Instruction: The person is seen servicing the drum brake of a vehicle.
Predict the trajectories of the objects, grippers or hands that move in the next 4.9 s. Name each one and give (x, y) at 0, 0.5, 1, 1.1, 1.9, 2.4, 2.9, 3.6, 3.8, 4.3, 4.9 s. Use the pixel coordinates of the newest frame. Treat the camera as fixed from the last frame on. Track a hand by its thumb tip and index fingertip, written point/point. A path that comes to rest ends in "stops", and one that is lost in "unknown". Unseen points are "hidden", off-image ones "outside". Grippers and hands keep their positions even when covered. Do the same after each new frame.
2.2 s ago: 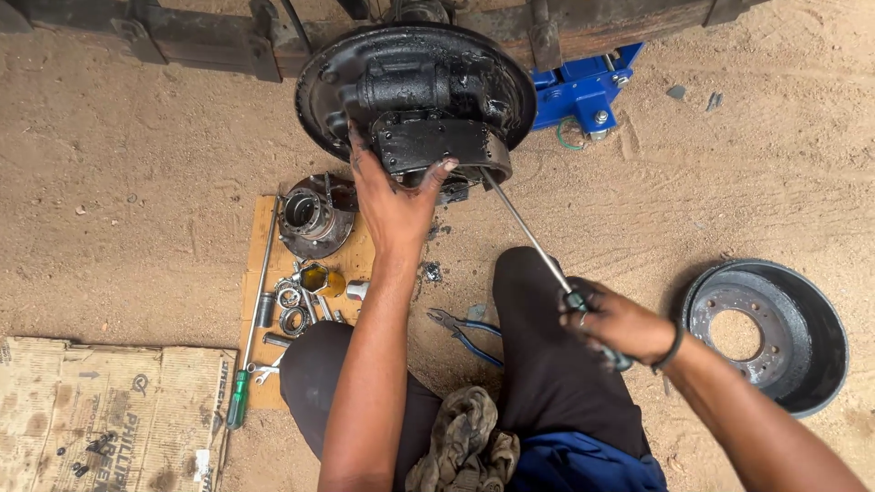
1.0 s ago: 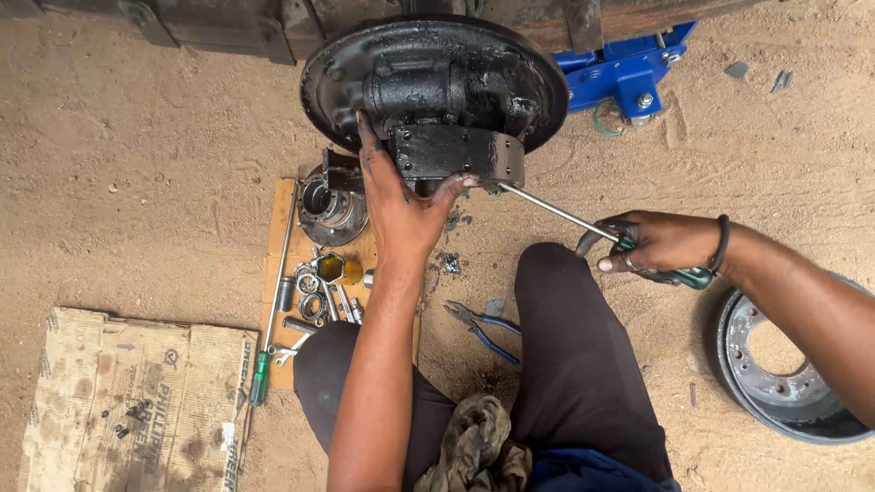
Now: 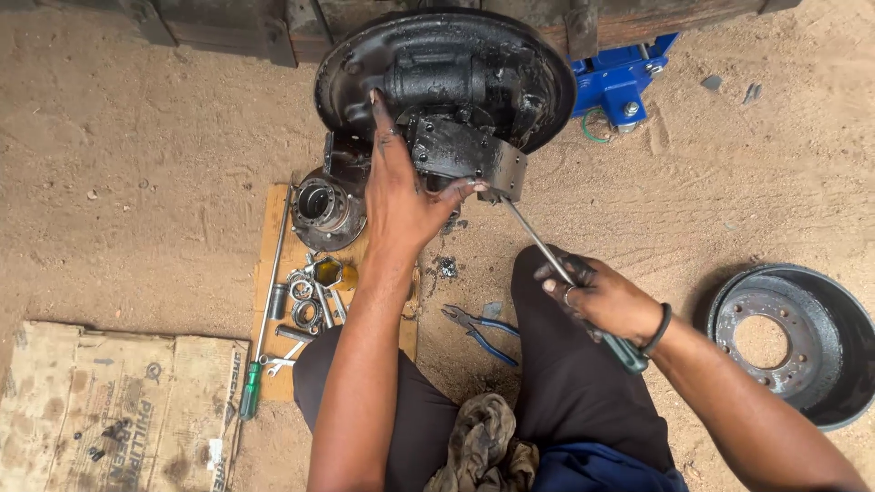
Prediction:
dark green-handled screwdriver: (570, 282) (583, 268) (605, 248) (624, 275) (421, 316) (335, 362) (252, 419) (119, 477) stops
brake shoe assembly with spring: (448, 154) (444, 157) (446, 148) (440, 156) (387, 170) stops
dirty brown rag: (483, 446) (483, 446) (483, 446) (483, 446) hidden hidden hidden hidden hidden outside (336, 459)
left hand: (478, 186)/(365, 94) (479, 193)/(362, 111) (375, 176)/(349, 145) (342, 186)/(329, 162) (458, 475)/(427, 444) (376, 430)/(365, 425) (364, 418)/(353, 419) (384, 423)/(370, 419) (387, 420)/(371, 416) outside (262, 411)/(259, 396)
right hand: (546, 287)/(536, 281) (567, 276)/(551, 275) (628, 295)/(624, 275) (635, 317)/(631, 296) (401, 361)/(394, 355) (314, 420)/(301, 389) (245, 481)/(213, 476) (307, 472)/(283, 453) (370, 462)/(347, 437) outside (480, 288)/(471, 234)

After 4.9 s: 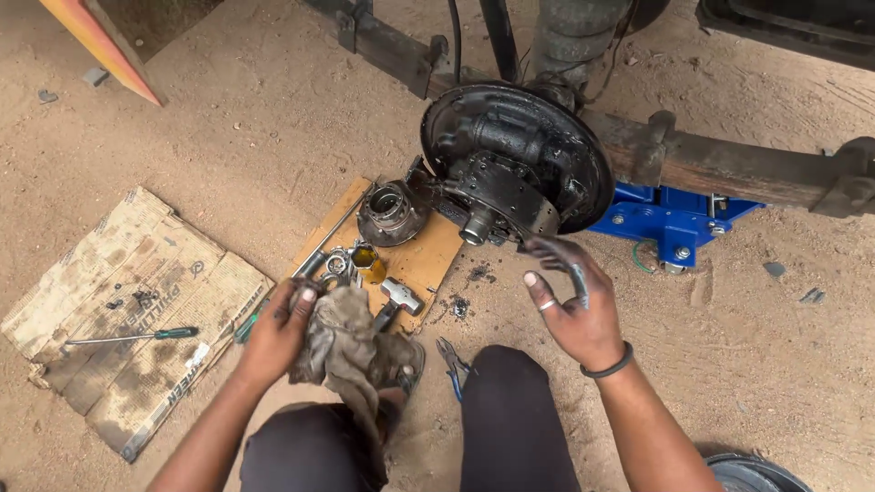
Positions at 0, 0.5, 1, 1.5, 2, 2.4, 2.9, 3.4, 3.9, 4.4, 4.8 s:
brake shoe assembly with spring: (492, 195) (491, 168) (487, 195) (488, 228) (509, 222) (523, 231) (484, 235) (491, 225) (510, 208) (543, 205) (542, 215)
dirty brown rag: (349, 353) (343, 279) stops
left hand: (315, 298)/(314, 293) (404, 198)/(381, 161) (406, 172)/(408, 142) (407, 223)/(406, 173) (427, 196)/(435, 164) (469, 205)/(464, 178) (400, 233)/(410, 198) (412, 224)/(417, 176) (439, 159)/(451, 135) (423, 181)/(425, 170) (481, 245)/(487, 232)
right hand: (519, 277)/(532, 240) (493, 174)/(525, 140) (492, 186)/(514, 163) (576, 230)/(566, 211) (555, 235)/(574, 221) (582, 253)/(583, 233) (519, 246)/(551, 227) (556, 231)/(576, 220) (578, 253)/(591, 239) (595, 262)/(587, 249) (583, 294)/(580, 287)

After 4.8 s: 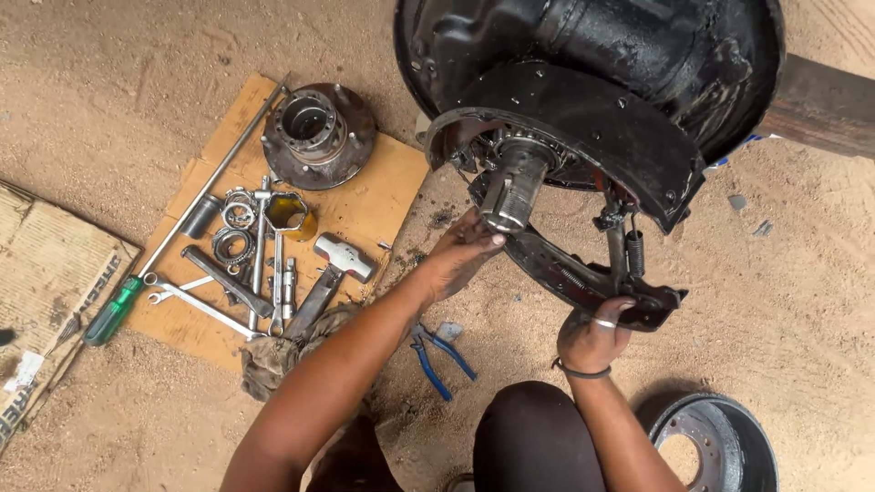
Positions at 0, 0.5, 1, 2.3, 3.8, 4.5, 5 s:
brake shoe assembly with spring: (567, 184) (568, 188) (576, 192) (610, 187) (582, 183) stops
dirty brown rag: (280, 362) (280, 362) (280, 362) (280, 362) (311, 380) (298, 373) (285, 384)
left hand: (495, 238)/(490, 206) (506, 246)/(509, 213) (502, 240)/(510, 230) (491, 230)/(504, 225) (314, 406)/(323, 367) (262, 387)/(278, 362) (204, 380)/(192, 346)
right hand: (624, 296)/(613, 282) (618, 297)/(601, 282) (628, 280)/(619, 254) (539, 256)/(550, 239) (467, 342)/(438, 313) (344, 384)/(320, 345) (286, 400)/(286, 370)

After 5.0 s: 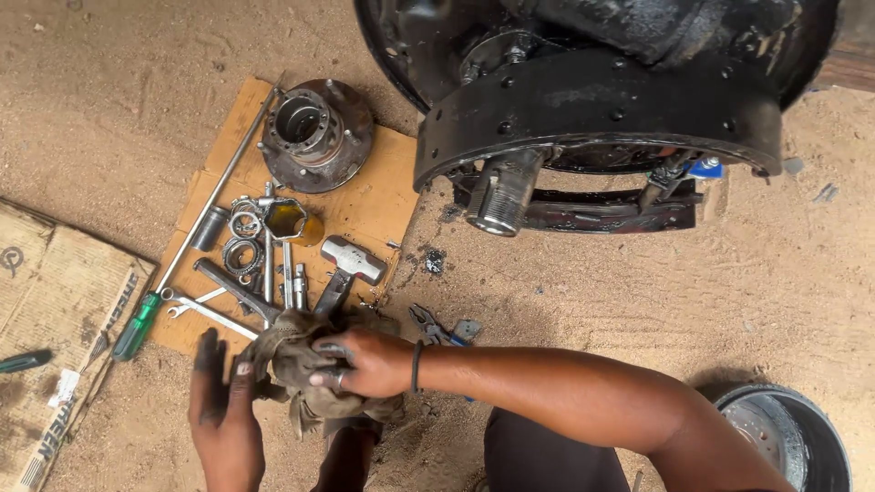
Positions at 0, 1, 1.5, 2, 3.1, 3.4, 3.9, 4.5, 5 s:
dirty brown rag: (312, 369) (381, 326) (380, 320) (464, 386) outside (849, 488) outside outside (759, 426)
left hand: (239, 365)/(229, 334) (357, 333)/(359, 324) (267, 405)/(238, 448) (119, 425)/(103, 402) outside (860, 396)/(823, 341) outside/(820, 466) outside/(844, 380) outside
right hand: (315, 384)/(315, 357) (418, 277)/(399, 280) (438, 263)/(419, 251) (510, 441)/(462, 362) (743, 489)/(768, 448) outside/(816, 450) (832, 475)/(821, 423) outside/(745, 471) (808, 345)/(821, 354)

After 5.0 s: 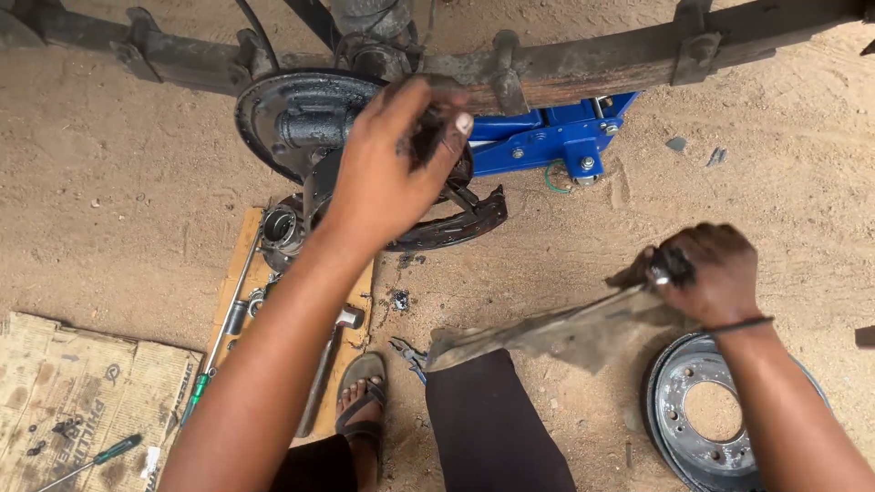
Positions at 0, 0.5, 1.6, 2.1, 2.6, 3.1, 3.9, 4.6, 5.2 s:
brake shoe assembly with spring: (431, 208) (417, 184) (427, 187) (420, 197) (392, 188) (387, 184) (375, 180) (380, 186) (406, 168)
dirty brown rag: (602, 328) (595, 221) stops
left hand: (452, 125)/(446, 99) (447, 166)/(466, 124) (422, 174)/(437, 132) (387, 211)/(367, 161) (328, 219)/(307, 143) (332, 196)/(292, 131) (328, 195)/(284, 138) (345, 200)/(298, 137) (391, 187)/(343, 114)
right hand: (645, 250)/(665, 255) (527, 159)/(507, 164) (508, 194)/(494, 185) (482, 172)/(478, 184) (470, 168)/(467, 178) (459, 168)/(459, 178) (472, 202)/(470, 198) (403, 217)/(408, 209) (380, 225)/(383, 230)

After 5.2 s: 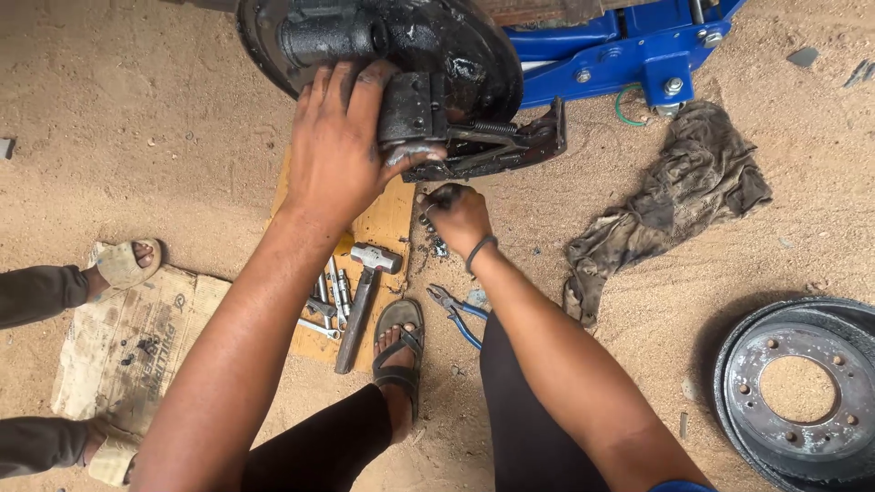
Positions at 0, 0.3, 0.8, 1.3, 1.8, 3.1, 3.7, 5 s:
brake shoe assembly with spring: (458, 134) (451, 130) (453, 112) (446, 133) (441, 135) (396, 246) (407, 254) (399, 257)
left hand: (439, 156)/(383, 62) (419, 158)/(362, 65) (419, 125)/(347, 51) (411, 134)/(360, 71) (387, 131)/(327, 88) (325, 265)/(299, 233) (327, 278)/(322, 277) (444, 221)/(453, 234)
right hand: (428, 193)/(432, 198) (441, 174)/(443, 147) (446, 163)/(445, 145) (440, 206)/(449, 197) (467, 184)/(475, 175) (473, 232)/(479, 180) (509, 206)/(504, 205) (492, 230)/(489, 227)

